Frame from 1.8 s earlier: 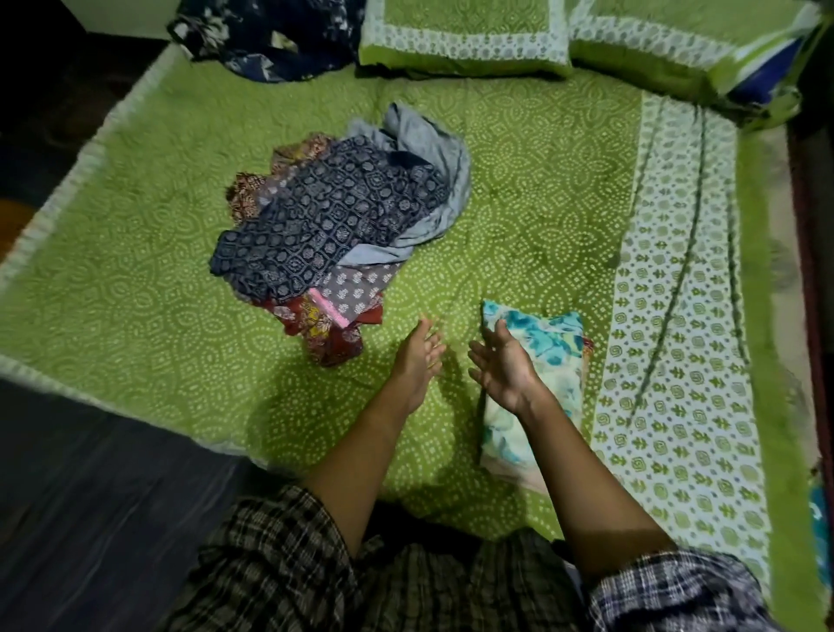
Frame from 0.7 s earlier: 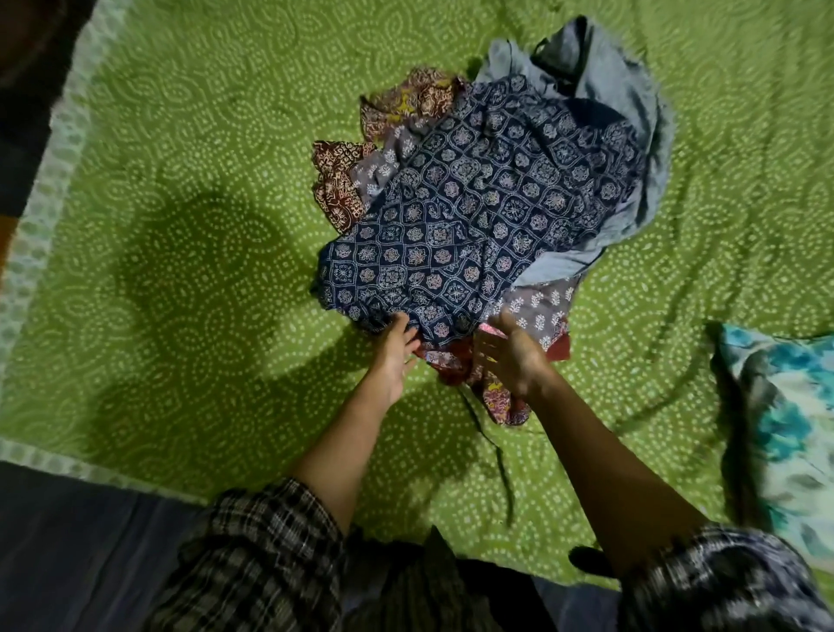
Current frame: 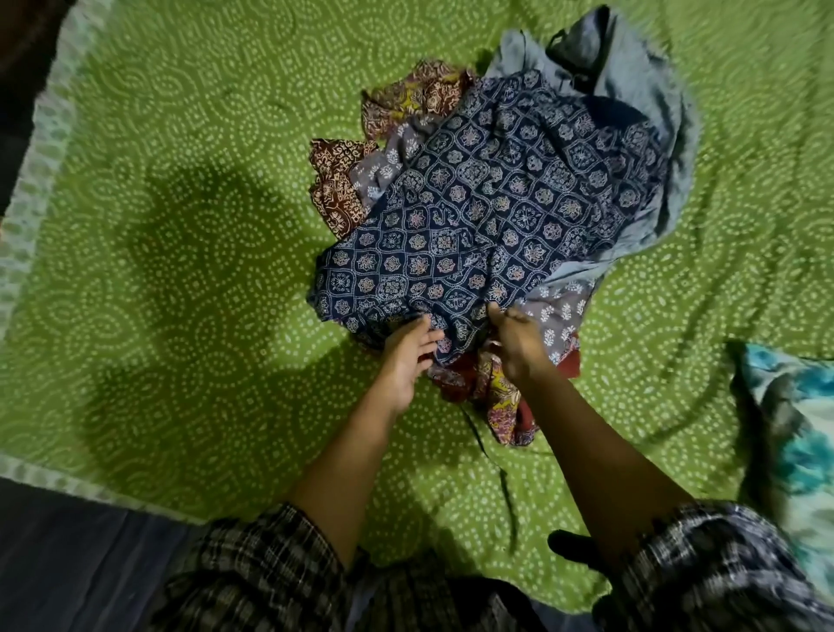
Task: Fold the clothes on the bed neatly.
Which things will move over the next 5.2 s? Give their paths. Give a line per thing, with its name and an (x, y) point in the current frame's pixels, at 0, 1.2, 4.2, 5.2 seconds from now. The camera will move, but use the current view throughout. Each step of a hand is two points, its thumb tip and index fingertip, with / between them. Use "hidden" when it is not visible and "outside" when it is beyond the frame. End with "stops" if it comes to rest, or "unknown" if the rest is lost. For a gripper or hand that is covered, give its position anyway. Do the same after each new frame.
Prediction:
navy blue patterned kurta: (482, 215) (622, 195) (546, 291) (583, 221)

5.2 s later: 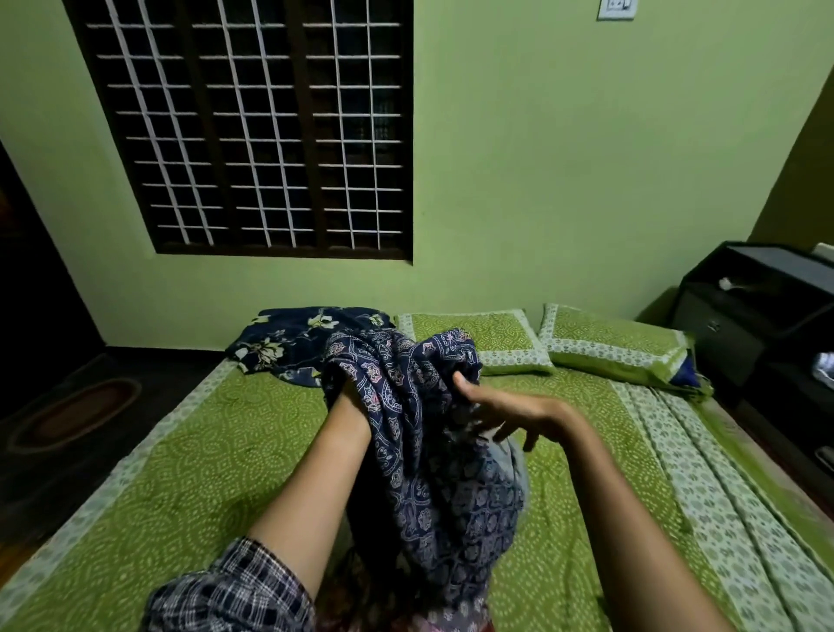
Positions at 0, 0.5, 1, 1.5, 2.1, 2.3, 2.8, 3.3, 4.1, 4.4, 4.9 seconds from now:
navy blue patterned kurta: (413, 478) (417, 463) (420, 477) (474, 509) (458, 452) (456, 456) (476, 454) (467, 454) (470, 468) (474, 468) (474, 484)

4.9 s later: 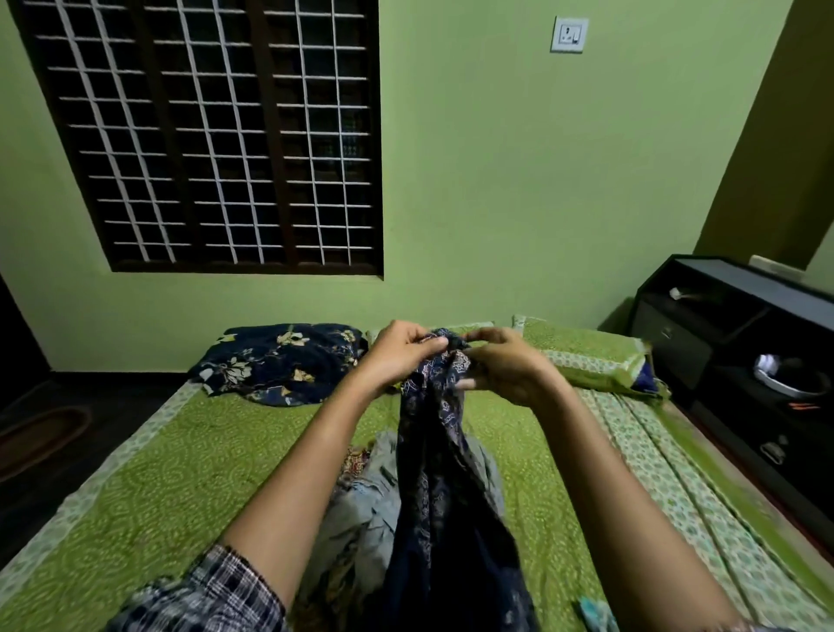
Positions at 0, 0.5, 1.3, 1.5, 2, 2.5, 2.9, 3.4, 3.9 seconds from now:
navy blue patterned kurta: (446, 495) (413, 493) (387, 496) (361, 507) (217, 562) outside outside (89, 456) (117, 412)
left hand: (445, 339)/(439, 357) (424, 378)/(431, 349) (330, 357)/(353, 360) (259, 381)/(296, 372) (51, 462)/(71, 464) outside outside outside outside
right hand: (457, 354)/(449, 346) (432, 358)/(435, 336) (431, 410)/(446, 395) (391, 412)/(394, 385) (143, 431)/(208, 413) outside outside (117, 321)/(110, 308) (98, 428)/(83, 416)

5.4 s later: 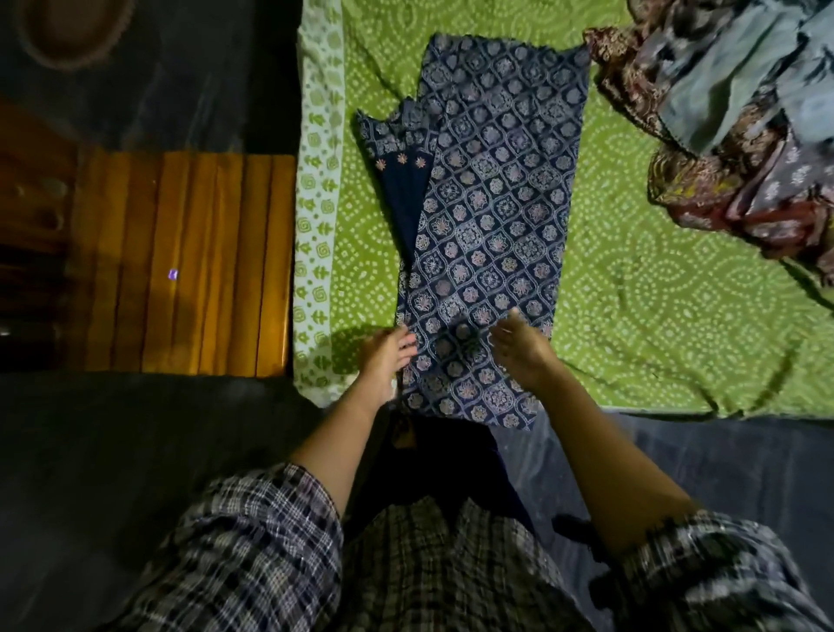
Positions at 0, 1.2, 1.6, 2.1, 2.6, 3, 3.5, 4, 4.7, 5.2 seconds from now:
navy blue patterned kurta: (485, 228) (489, 180) (491, 209) (493, 208) (488, 226) (489, 225) (488, 217) (486, 211) (493, 220) (486, 235)
left hand: (405, 328)/(411, 332) (422, 131)/(408, 129) (465, 192)/(454, 177) (485, 220)/(463, 181) (518, 264)/(531, 253) (479, 256)/(465, 212) (417, 235)/(415, 230) (414, 173)/(410, 178) (497, 209)/(496, 188) (472, 270)/(469, 230)
right hand: (510, 311)/(495, 326) (481, 170)/(458, 180) (524, 188)/(518, 196) (520, 201)/(522, 197) (536, 227)/(543, 235) (541, 241)/(551, 232) (478, 223)/(473, 217) (453, 198)/(451, 191) (516, 191)/(527, 176) (495, 253)/(514, 225)

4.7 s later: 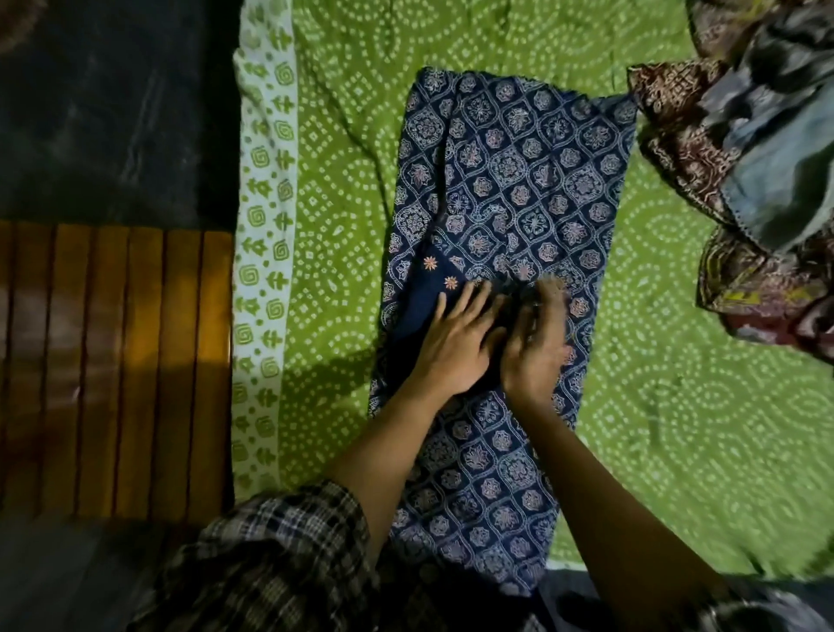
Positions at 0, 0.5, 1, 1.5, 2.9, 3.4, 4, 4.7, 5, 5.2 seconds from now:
navy blue patterned kurta: (493, 319) (483, 329) (483, 329) (481, 355) (490, 294) (492, 297) (460, 416) (457, 421) stops
left hand: (498, 326)/(498, 289) (463, 396)/(461, 343) (425, 502)/(416, 451) (412, 552)/(385, 518) (463, 471)/(459, 368) (384, 435)/(456, 392) (360, 603)/(423, 539) (383, 493)/(425, 445) (413, 547)/(429, 477) (388, 529)/(427, 475)
right hand: (525, 307)/(541, 281) (494, 380)/(520, 342) (485, 514)/(508, 473) (508, 553)/(512, 544) (492, 401)/(516, 346) (537, 448)/(512, 402) (511, 587)/(475, 533) (480, 494)/(481, 448) (459, 561)/(477, 474) (463, 540)/(479, 475)

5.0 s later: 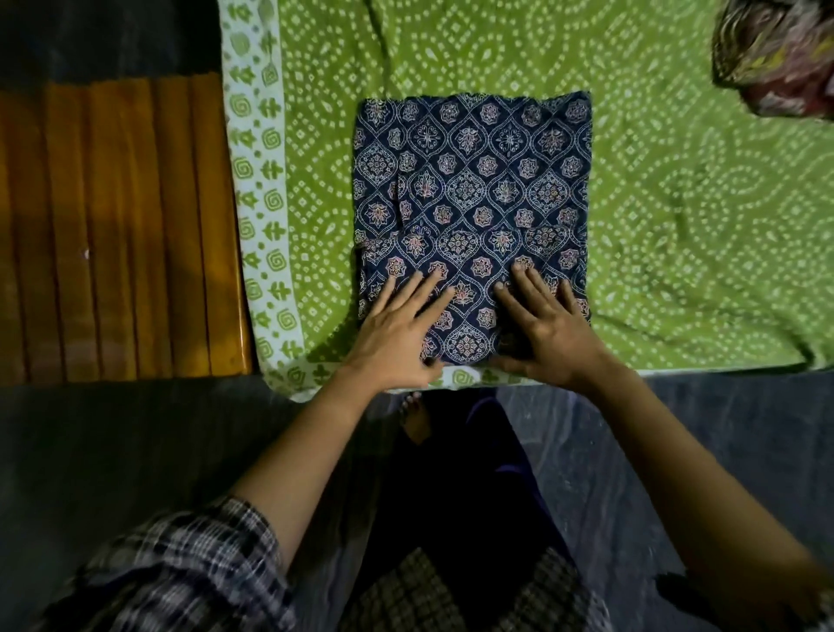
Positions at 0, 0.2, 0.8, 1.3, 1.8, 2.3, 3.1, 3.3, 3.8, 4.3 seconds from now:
navy blue patterned kurta: (472, 228) (472, 228) (474, 238) (479, 246) (476, 243) (475, 245) outside hidden hidden hidden
left hand: (442, 359)/(450, 280) (414, 356)/(448, 280) (423, 351)/(449, 299) (421, 201)/(437, 134) (442, 273)/(436, 228) (465, 288)/(466, 291) unknown
right hand: (490, 357)/(499, 281) (492, 352)/(502, 284) (521, 339)/(498, 294) (538, 208)/(535, 148) (476, 233)/(493, 206) (442, 203)/(476, 172) outside unknown

